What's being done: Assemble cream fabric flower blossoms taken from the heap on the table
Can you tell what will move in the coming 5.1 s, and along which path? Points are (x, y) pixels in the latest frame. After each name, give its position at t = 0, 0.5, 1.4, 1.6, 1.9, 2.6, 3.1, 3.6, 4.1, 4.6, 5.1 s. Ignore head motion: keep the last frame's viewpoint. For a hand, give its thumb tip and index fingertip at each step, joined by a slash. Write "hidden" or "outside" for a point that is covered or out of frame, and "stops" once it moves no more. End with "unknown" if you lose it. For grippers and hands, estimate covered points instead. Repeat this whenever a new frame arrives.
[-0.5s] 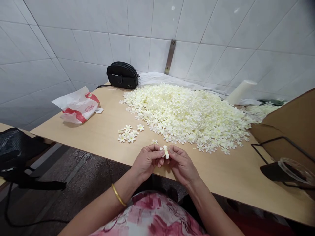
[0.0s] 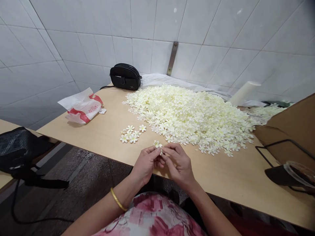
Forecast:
cream fabric flower blossom: (160, 150) (166, 150) (174, 114) (171, 115) (170, 114) (169, 117) (170, 114) (155, 108) (137, 98) (129, 97) (168, 115)
small cream fabric petal piece: hidden hidden hidden hidden hidden hidden hidden hidden hidden (162, 123) (170, 117)
left hand: (163, 147)/(165, 154) (169, 152)/(168, 158) (175, 110)/(173, 118) (172, 111)/(170, 119) (171, 111)/(170, 119) (170, 112)/(168, 117) (165, 114)/(164, 113) (153, 108)/(152, 107) (138, 100)/(139, 99) (132, 96)/(134, 98) (169, 112)/(168, 117)
right hand: (167, 157)/(162, 150) (171, 152)/(165, 156) (177, 111)/(175, 117) (174, 115)/(173, 114) (173, 118)/(168, 114) (174, 118)/(171, 119) (174, 114)/(173, 116) (170, 120)/(168, 123) (160, 137)/(158, 138) (164, 125)/(161, 125) (172, 117)/(170, 116)

